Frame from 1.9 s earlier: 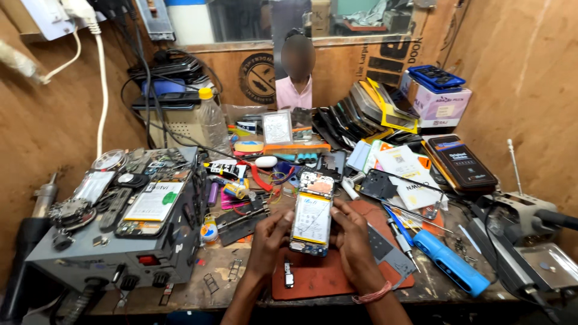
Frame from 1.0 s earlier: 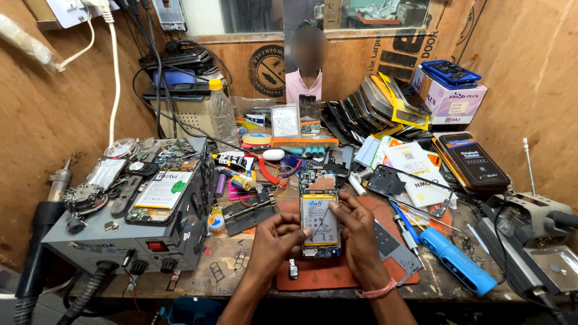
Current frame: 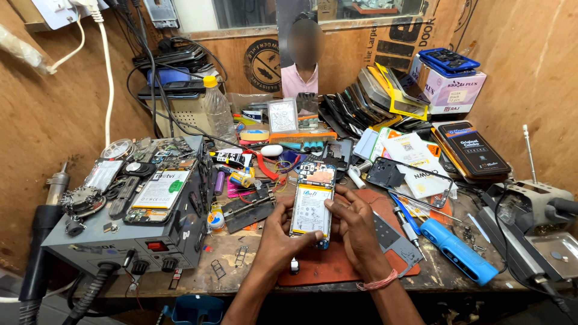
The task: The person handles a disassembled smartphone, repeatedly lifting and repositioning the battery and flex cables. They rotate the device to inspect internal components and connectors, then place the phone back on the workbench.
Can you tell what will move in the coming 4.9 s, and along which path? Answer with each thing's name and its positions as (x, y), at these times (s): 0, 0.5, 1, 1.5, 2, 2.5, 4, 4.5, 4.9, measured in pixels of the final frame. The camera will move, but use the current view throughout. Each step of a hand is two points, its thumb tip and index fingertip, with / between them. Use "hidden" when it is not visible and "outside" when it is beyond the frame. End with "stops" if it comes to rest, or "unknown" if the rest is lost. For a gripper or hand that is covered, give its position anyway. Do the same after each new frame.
opened smartphone with exposed battery: (312, 205) (312, 204) (311, 203) (310, 201) (315, 197) (317, 195) (322, 191) stops
left hand: (321, 236)/(304, 204) (321, 231)/(304, 202) (320, 221)/(304, 204) (322, 223)/(303, 201) (316, 239)/(310, 218) (312, 231)/(302, 224) (318, 225)/(312, 220) (325, 228)/(318, 216) (325, 226)/(321, 222)
right hand: (331, 201)/(327, 186) (334, 198)/(328, 186) (333, 202)/(327, 185) (333, 202)/(325, 185) (336, 200)/(332, 182) (336, 199)/(334, 181) stops

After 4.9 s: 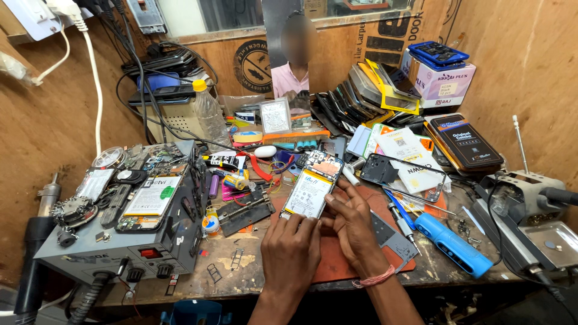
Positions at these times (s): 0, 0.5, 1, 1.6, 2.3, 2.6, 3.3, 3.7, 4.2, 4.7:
opened smartphone with exposed battery: (312, 190) (311, 193) (310, 193) (311, 194) (293, 207) (293, 207) (287, 199) (279, 197) (275, 196) (279, 200)
left hand: (317, 226)/(313, 223) (316, 224)/(309, 221) (317, 226)/(309, 223) (325, 239)/(314, 227) (311, 192)/(305, 184) (312, 193)/(304, 185) (299, 185)/(293, 175) (292, 181)/(279, 169) (286, 179)/(272, 169) (292, 184)/(278, 174)
right hand: (329, 197)/(330, 178) (331, 197)/(329, 177) (335, 191)/(327, 179) (335, 191)/(329, 183) (316, 203)/(308, 185) (313, 207)/(309, 183) (312, 206)/(307, 191) (309, 204)/(307, 200) (305, 207)/(303, 197) (304, 209)/(305, 192)

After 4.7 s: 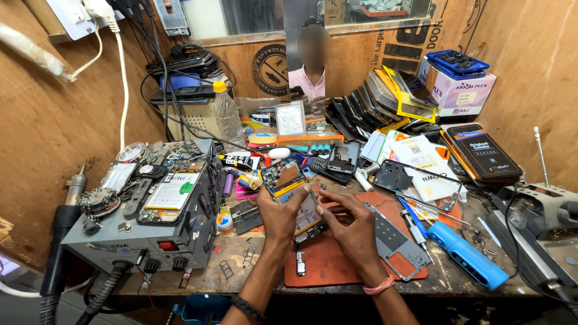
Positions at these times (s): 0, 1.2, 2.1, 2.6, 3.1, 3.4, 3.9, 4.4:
opened smartphone with exposed battery: (294, 200) (301, 206) (292, 208) (289, 208) (281, 207) stops
left hand: (307, 185)/(294, 175) (315, 193)/(303, 182) (298, 186)/(288, 177) (302, 192)/(292, 183) (293, 188)/(277, 183) (293, 189)/(278, 183) (302, 189)/(291, 183) (296, 189)/(285, 187)
right hand: (319, 210)/(319, 193) (326, 207)/(319, 210) (321, 212)/(311, 209) (324, 208)/(315, 206) (324, 212)/(316, 204) (326, 211)/(315, 204) (328, 208)/(318, 210) (329, 208)/(313, 209)

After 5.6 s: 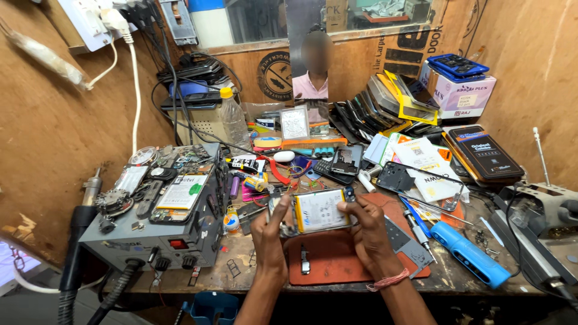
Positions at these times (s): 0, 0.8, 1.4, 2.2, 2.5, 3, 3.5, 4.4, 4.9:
opened smartphone with exposed battery: (313, 211) (331, 219) (327, 223) (327, 226) (326, 226) (326, 225) (324, 226) (326, 227) (331, 221)
left hand: (283, 196)/(288, 214) (314, 207)/(311, 201) (303, 195)/(302, 182) (301, 200)/(308, 187) (299, 199)/(308, 189) (302, 196)/(295, 181) (307, 194)/(308, 188) (301, 197)/(303, 184) (305, 200)/(305, 198)
right hand: (344, 205)/(340, 202) (329, 209)/(326, 201) (323, 215)/(321, 206) (321, 216)/(320, 208) (321, 217)/(319, 208) (320, 217)/(319, 207) (320, 219)/(318, 211) (320, 218)/(319, 209) (328, 210)/(328, 201)

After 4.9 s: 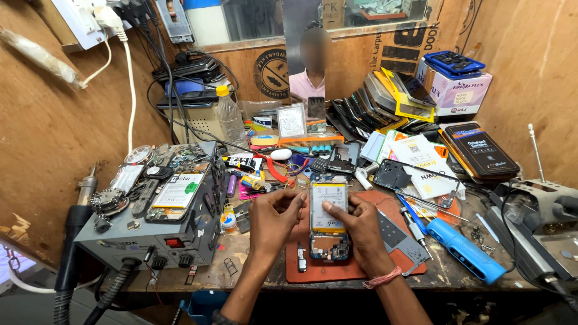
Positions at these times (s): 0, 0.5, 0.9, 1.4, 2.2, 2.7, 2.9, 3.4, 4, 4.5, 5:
opened smartphone with exposed battery: (329, 218) (338, 207) (340, 206) (343, 204) (335, 237) (330, 237) (330, 237) (333, 236) (333, 236) (337, 236) (329, 234)
thin black antenna cable: hidden hidden hidden hidden hidden hidden hidden hidden (372, 201) (378, 227) (371, 236)
left hand: (302, 196)/(303, 195) (285, 199)/(288, 201) (316, 230)/(310, 216) (312, 231)/(306, 227) (300, 228)/(286, 226) (313, 254)/(302, 237) (312, 252)/(303, 237) (300, 230)/(294, 215) (302, 230)/(297, 219) (359, 249)/(307, 206) (350, 253)/(305, 204)
right hand: (326, 207)/(326, 197) (341, 195)/(343, 186) (344, 194)/(346, 186) (347, 192)/(351, 186) (331, 222)/(332, 210) (327, 222)/(346, 222) (327, 222)/(344, 223) (398, 197)/(396, 195) (363, 186)/(362, 186) (386, 204)/(385, 203) (370, 235)/(370, 234)

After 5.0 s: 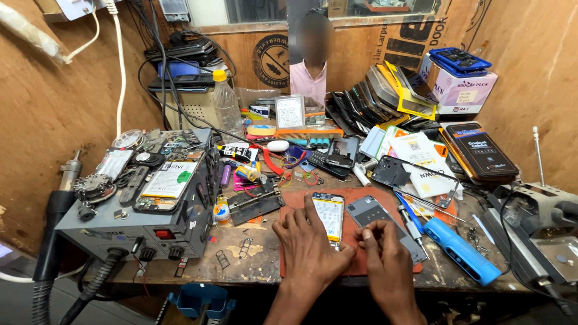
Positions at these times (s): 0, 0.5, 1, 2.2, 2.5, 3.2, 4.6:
opened smartphone with exposed battery: (327, 229) (323, 230) (323, 230) (329, 234) (329, 235) (325, 238) (316, 214)
small black and silver speaker module: hidden (294, 249) hidden (301, 200) (301, 200) (301, 200) hidden
thin black antenna cable: (369, 234) (361, 243) (359, 244) (335, 226) hidden hidden hidden
left hand: (347, 250)/(303, 198) (298, 261)/(291, 239) (295, 217)/(293, 213) (327, 237)/(323, 227) (304, 233)/(300, 231) (315, 268)/(290, 234) (294, 201)/(292, 194)
right hand: (368, 232)/(368, 232) (371, 216)/(370, 216) (372, 213)/(368, 214) (358, 203)/(356, 200) (353, 210)/(363, 200) (343, 252)/(318, 220) (307, 220)/(308, 212)

